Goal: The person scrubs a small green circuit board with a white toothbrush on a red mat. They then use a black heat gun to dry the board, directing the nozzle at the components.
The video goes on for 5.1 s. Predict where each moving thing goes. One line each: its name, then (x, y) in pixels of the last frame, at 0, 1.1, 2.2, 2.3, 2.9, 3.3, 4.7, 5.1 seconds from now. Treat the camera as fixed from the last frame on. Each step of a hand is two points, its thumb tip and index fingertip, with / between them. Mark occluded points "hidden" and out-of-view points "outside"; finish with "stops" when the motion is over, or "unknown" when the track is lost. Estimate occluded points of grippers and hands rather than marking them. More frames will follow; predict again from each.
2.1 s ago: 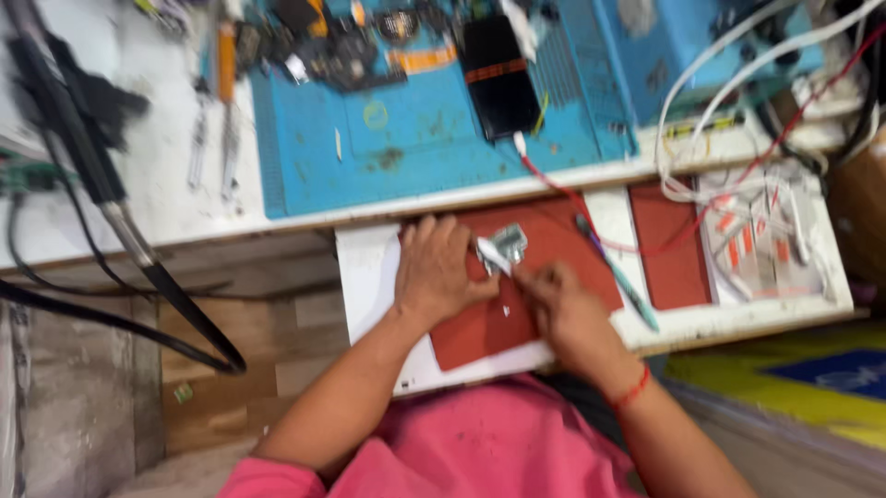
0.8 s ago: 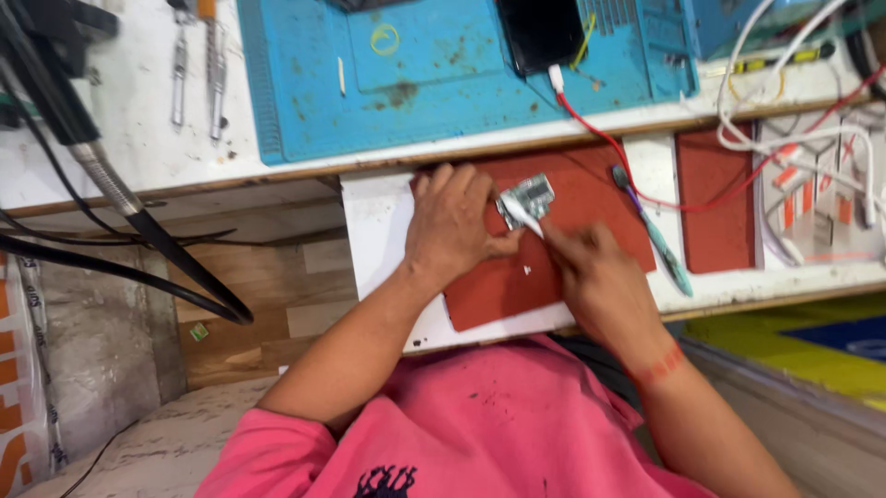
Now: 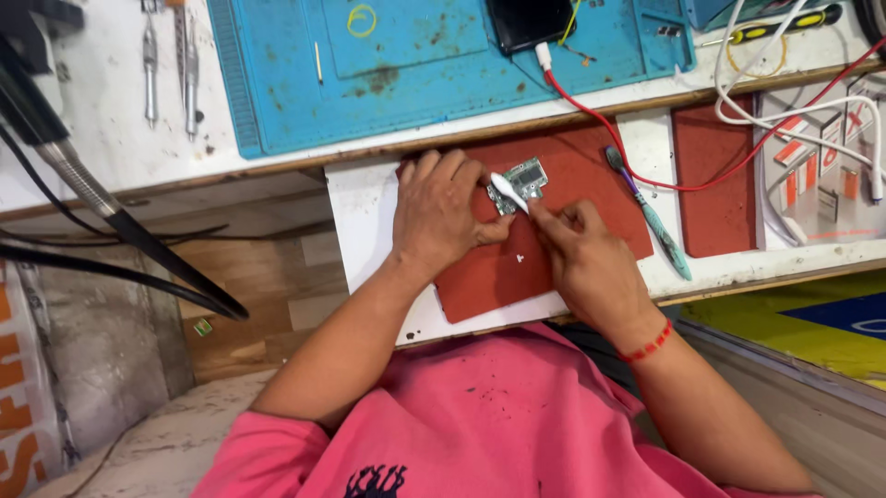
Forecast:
white toothbrush: (537, 217) (572, 204) (538, 225) (559, 207) (542, 213) (556, 203) (558, 206) (541, 234)
right hand: (559, 234)/(539, 203) (575, 231)/(554, 200) (566, 240)/(536, 203) (572, 233)/(543, 195) (569, 238)/(541, 203) (577, 244)/(547, 210) (569, 241)/(544, 208) (569, 247)/(546, 215)

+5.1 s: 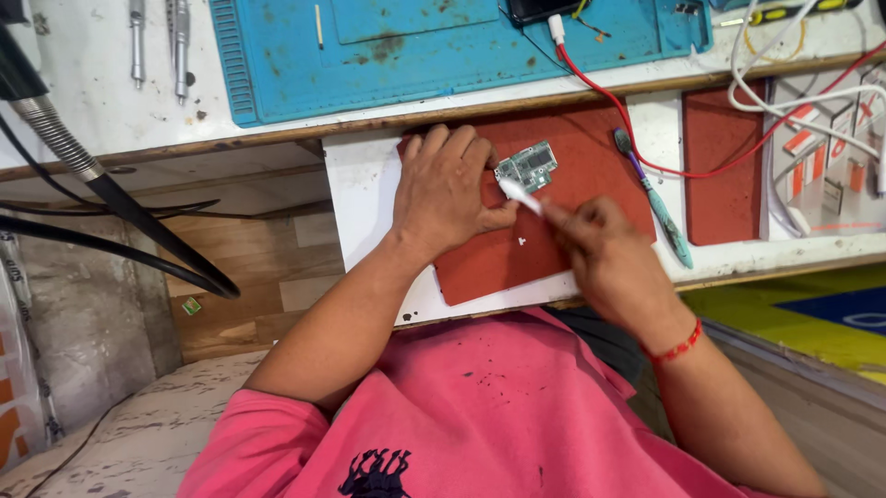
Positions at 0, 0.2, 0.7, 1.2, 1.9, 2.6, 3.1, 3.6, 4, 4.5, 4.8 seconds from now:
white toothbrush: (548, 217) (550, 213) (547, 207) (546, 203) (534, 184) (560, 188) (581, 167) (552, 194) (587, 164) (575, 181) (554, 207)
left hand: (512, 210)/(484, 171) (516, 211)/(485, 172) (517, 212)/(487, 165) (514, 210)/(490, 165) (513, 201)/(491, 143) (513, 201)/(492, 158) (515, 206)/(488, 159) (518, 203)/(489, 163) stops
right hand: (577, 232)/(554, 197) (580, 231)/(555, 192) (571, 220)/(549, 186) (571, 229)/(552, 193) (563, 218)/(541, 181) (565, 221)/(548, 184) (570, 208)/(556, 171) (567, 215)/(550, 181) (582, 211)/(560, 169) (579, 224)/(556, 188) (580, 227)/(553, 188)

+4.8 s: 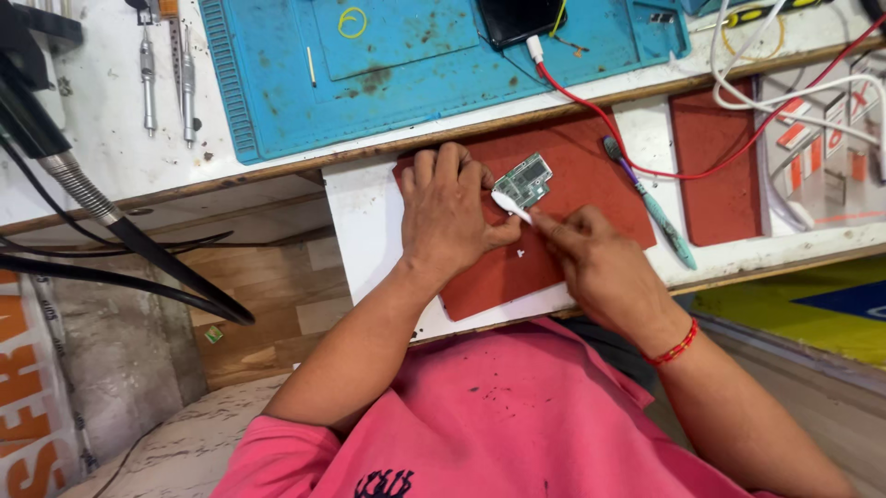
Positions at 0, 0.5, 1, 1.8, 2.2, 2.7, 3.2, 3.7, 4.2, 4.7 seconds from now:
white toothbrush: (539, 225) (584, 188) (621, 180) (642, 198) stops
teal and purple toothbrush: (648, 202) (632, 184) (646, 163) (657, 179) stops
small green circuit board: (523, 183) (517, 187) (487, 208) (487, 208) (487, 208) (487, 208) (499, 205) (491, 219) (493, 208) (489, 195)
black heat gun: (19, 105) (19, 105) (19, 105) (55, 103) (486, 264) (385, 236) (392, 238) (394, 237) (399, 250) (391, 225)
left hand: (511, 222)/(481, 187) (506, 224)/(476, 190) (357, 169)/(305, 149) (89, 122)/(75, 102) (449, 321)/(430, 310) (404, 227)/(414, 209) (418, 234)/(418, 211) (418, 226)/(414, 209) (420, 235)/(417, 215) (420, 224)/(412, 197)
right hand: (574, 239)/(544, 202) (589, 201)/(589, 173) (630, 204)/(635, 190) (604, 223)/(641, 196) (508, 270)/(520, 234) (492, 256)/(514, 200) (539, 204)/(523, 174) (530, 215)/(499, 182) (525, 213)/(504, 181) (519, 199)/(501, 166)

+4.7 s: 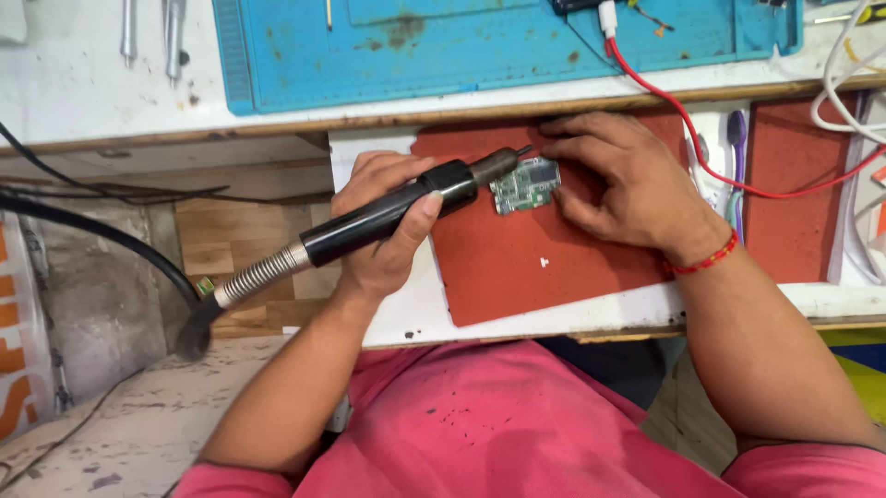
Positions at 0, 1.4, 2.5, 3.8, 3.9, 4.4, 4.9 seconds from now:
small green circuit board: (525, 185) (521, 185) (527, 199) (519, 199) (515, 201) (519, 205) (521, 211)
black heat gun: (404, 206) (409, 256) (414, 253) (415, 249) (417, 263) (402, 250) (411, 256)
left hand: (440, 210)/(434, 176) (432, 235)/(425, 209) (438, 232)/(428, 205) (450, 243)/(436, 209) (450, 253)/(439, 219) (429, 232)/(421, 208) (436, 244)/(429, 218)
right hand: (559, 196)/(545, 153) (557, 190)/(536, 156) (560, 203)/(543, 162) (554, 204)/(540, 170) (555, 208)/(538, 171) (549, 211)/(534, 175) (539, 237)/(525, 188)

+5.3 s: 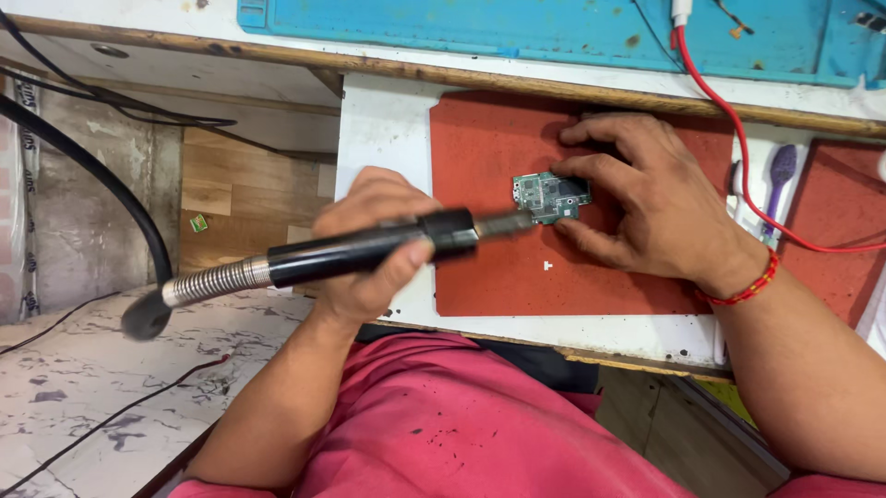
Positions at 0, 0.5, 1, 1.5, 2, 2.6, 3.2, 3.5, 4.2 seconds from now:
small green circuit board: (551, 195) (544, 193) (534, 191) (519, 195) (519, 202) (521, 198) stops
black heat gun: (390, 245) (390, 241) (391, 230) (394, 248) (393, 243) (411, 253) (399, 244) (400, 240) (405, 246)
left hand: (428, 242)/(425, 204) (431, 232)/(422, 194) (434, 237)/(427, 198) (441, 250)/(431, 202) (440, 241)/(426, 192) (460, 258)/(446, 209) (444, 240)/(427, 191) (445, 240)/(432, 193) (451, 249)/(437, 199)
right hand: (570, 224)/(563, 166) (560, 224)/(556, 164) (573, 202)/(561, 157) (567, 207)/(560, 164) stops

